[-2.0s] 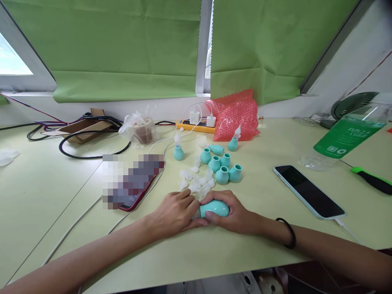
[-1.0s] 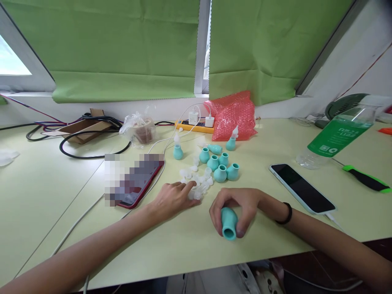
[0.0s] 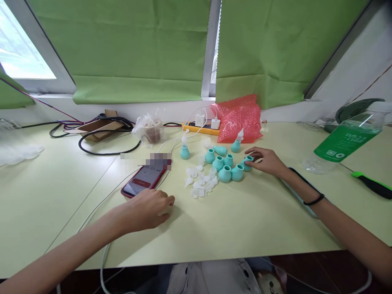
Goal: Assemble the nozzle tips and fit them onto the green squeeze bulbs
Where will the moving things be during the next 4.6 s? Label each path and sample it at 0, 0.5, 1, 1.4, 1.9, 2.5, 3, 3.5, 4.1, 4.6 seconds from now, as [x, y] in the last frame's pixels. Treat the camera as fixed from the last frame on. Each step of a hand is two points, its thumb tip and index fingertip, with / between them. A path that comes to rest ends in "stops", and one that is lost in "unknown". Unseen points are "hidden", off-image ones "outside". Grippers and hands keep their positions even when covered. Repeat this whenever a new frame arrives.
green squeeze bulb: [236, 146] [236, 146] [235, 146] [240, 146] [207, 215] [209, 214] stops
white nozzle tip: [241, 135] [241, 135] [241, 133] [265, 129] [186, 198] [186, 177] hidden hidden hidden hidden
clear nozzle connector: [238, 140] [238, 140] [238, 139] [254, 136] [195, 205] [197, 208] [192, 207] [194, 206] stops
white charging cable: [100, 204] [100, 204] [100, 204] [100, 204] [100, 204] [100, 204] [100, 204] [108, 199] [81, 161] [120, 172]
left hand: [168, 211]/[169, 209] [180, 191]/[184, 196] [185, 183]/[189, 184] [184, 180]/[187, 182] [194, 198]/[184, 212] [186, 174]/[185, 191] [191, 186]/[195, 173] [112, 197]/[102, 207] [89, 163]/[82, 167] [124, 164]/[123, 162]
right hand: [245, 164]/[245, 156] [243, 152]/[243, 147] [235, 142]/[232, 138] [246, 150]/[238, 139] [204, 222]/[192, 211] [203, 221]/[196, 211] [199, 220]/[192, 207] stops

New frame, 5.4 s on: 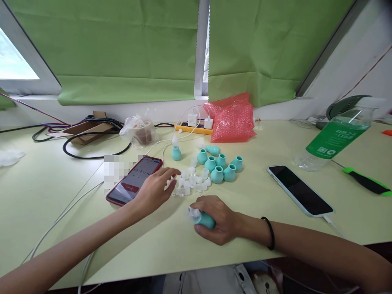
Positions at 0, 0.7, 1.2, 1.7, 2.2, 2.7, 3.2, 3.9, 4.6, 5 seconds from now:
green squeeze bulb: [206, 220] [206, 206] [209, 200] [209, 194] [210, 191] [209, 190] [207, 194] [208, 196] [206, 197] [213, 188]
clear nozzle connector: [194, 215] [193, 200] [195, 195] [195, 187] [196, 181] [197, 180] [197, 183] [198, 182] [197, 182] [208, 171]
left hand: [175, 179]/[181, 176] [184, 189]/[193, 187] [197, 197]/[202, 192] [193, 191]/[202, 183] [191, 187]/[194, 190] [190, 187]/[192, 185] [190, 187]/[194, 191] [190, 187]/[192, 188] stops
right hand: [198, 228]/[190, 214] [199, 210]/[190, 199] [200, 203]/[198, 196] [200, 196]/[198, 188] [201, 193]/[203, 185] [202, 194]/[200, 179] [200, 196]/[199, 186] [200, 195]/[203, 190] [199, 192]/[204, 190] [209, 182]/[214, 180]

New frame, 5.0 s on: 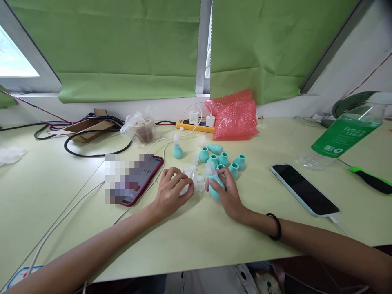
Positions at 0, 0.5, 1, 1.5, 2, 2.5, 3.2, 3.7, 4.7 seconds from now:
green squeeze bulb: [216, 187] [207, 195] [204, 209] [205, 211] [252, 168] [259, 154] [249, 156] stops
green squeeze bulb: [216, 149] [216, 149] [216, 149] [216, 149] [216, 149] [216, 149] [216, 148] [228, 143] [219, 191]
white nozzle tip: [202, 141] [202, 141] [202, 141] [202, 141] [202, 141] [202, 141] [202, 141] [205, 134] [201, 179]
clear nozzle connector: [210, 170] [193, 189] [192, 197] [191, 206] [200, 201] [199, 197] hidden hidden hidden
clear nozzle connector: hidden hidden hidden hidden hidden hidden hidden [214, 137] [208, 184]
left hand: [192, 183]/[193, 185] [187, 185]/[195, 182] [197, 195]/[188, 210] [200, 186]/[185, 205] [205, 194]/[200, 200] [190, 191]/[195, 178] [209, 192]/[208, 174] [200, 188]/[201, 181] [207, 206]/[203, 208]
right hand: [212, 180]/[216, 179] [196, 200]/[201, 197] [195, 215]/[195, 211] [194, 220]/[195, 215] [243, 174]/[237, 167] [256, 151]/[256, 151] [214, 144]/[214, 140] [217, 145]/[212, 135] [210, 193]/[210, 180]

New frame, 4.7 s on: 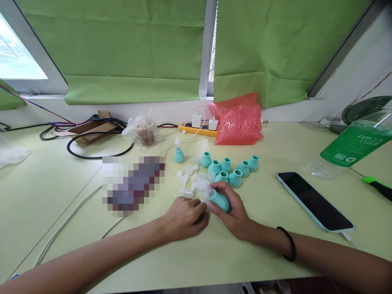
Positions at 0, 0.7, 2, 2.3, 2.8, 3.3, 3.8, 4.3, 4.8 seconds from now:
left hand: [208, 216]/[203, 218] [201, 194]/[199, 199] [202, 196]/[200, 202] [203, 192]/[200, 196] [201, 194]/[202, 197] [200, 196]/[196, 200] [197, 197]/[194, 200] [201, 194]/[198, 199] [201, 195]/[199, 200]

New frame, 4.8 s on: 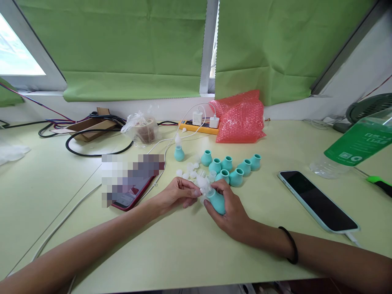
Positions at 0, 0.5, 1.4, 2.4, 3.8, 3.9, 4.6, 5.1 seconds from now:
green squeeze bulb: [217, 203] [216, 203] [217, 201] [217, 200] [217, 204] [217, 208] [212, 223] [214, 215]
white nozzle tip: [202, 183] [201, 184] [199, 184] [201, 183] [194, 187] [194, 191] [184, 208] [185, 196]
clear nozzle connector: [208, 191] [207, 192] [206, 192] [207, 190] [203, 196] [202, 199] [194, 215] [198, 208]
left hand: [202, 194]/[200, 199] [200, 195]/[198, 200] [195, 197]/[194, 196] [200, 194]/[202, 194] [190, 184]/[191, 200] [191, 180]/[186, 205] [193, 202]/[183, 222] [191, 200]/[183, 200]
right hand: [209, 201]/[210, 189] [209, 201]/[209, 191] [208, 202]/[207, 190] [209, 200]/[208, 189] [207, 205]/[206, 193] [207, 208]/[206, 197] [202, 226]/[198, 212] [206, 219]/[202, 205]

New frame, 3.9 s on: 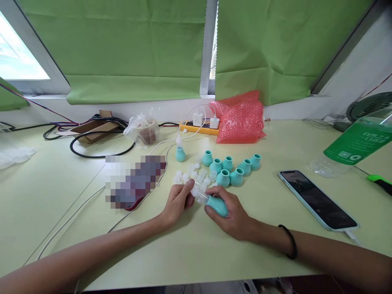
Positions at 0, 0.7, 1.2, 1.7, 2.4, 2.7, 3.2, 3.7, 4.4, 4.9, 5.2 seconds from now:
green squeeze bulb: [217, 207] [213, 220] [216, 213] [215, 203] [208, 230] [216, 222] [234, 200] [236, 190] [235, 192] stops
green squeeze bulb: [181, 154] [181, 154] [181, 154] [181, 154] [181, 154] [181, 154] [181, 154] [181, 154] [181, 154] [180, 151] [216, 216]
white nozzle tip: [195, 190] [185, 207] [187, 195] hidden hidden hidden hidden hidden hidden hidden hidden
white nozzle tip: [179, 140] [179, 140] [179, 140] [179, 140] [179, 140] [179, 140] [179, 140] [179, 140] [179, 140] [175, 135] [193, 188]
clear nozzle connector: [203, 198] [196, 214] [199, 207] [197, 195] [190, 226] [189, 208] [193, 199] hidden hidden hidden hidden
left hand: [192, 180]/[187, 204] [194, 201]/[185, 221] [193, 199]/[185, 199] [187, 198]/[191, 186] [199, 217]/[183, 233] [192, 199]/[182, 220] [193, 205]/[192, 195] [157, 188]/[159, 184] [183, 176]/[185, 176] [181, 139]/[179, 142] [205, 193]/[205, 186]
right hand: [207, 207]/[206, 196] [203, 224]/[199, 211] [207, 217]/[203, 203] [206, 207]/[203, 194] [199, 237]/[199, 234] [210, 226]/[205, 224] [227, 202]/[228, 201] [233, 194]/[239, 192] [235, 196]/[237, 185] [245, 195]/[256, 195] [220, 236]/[224, 195]

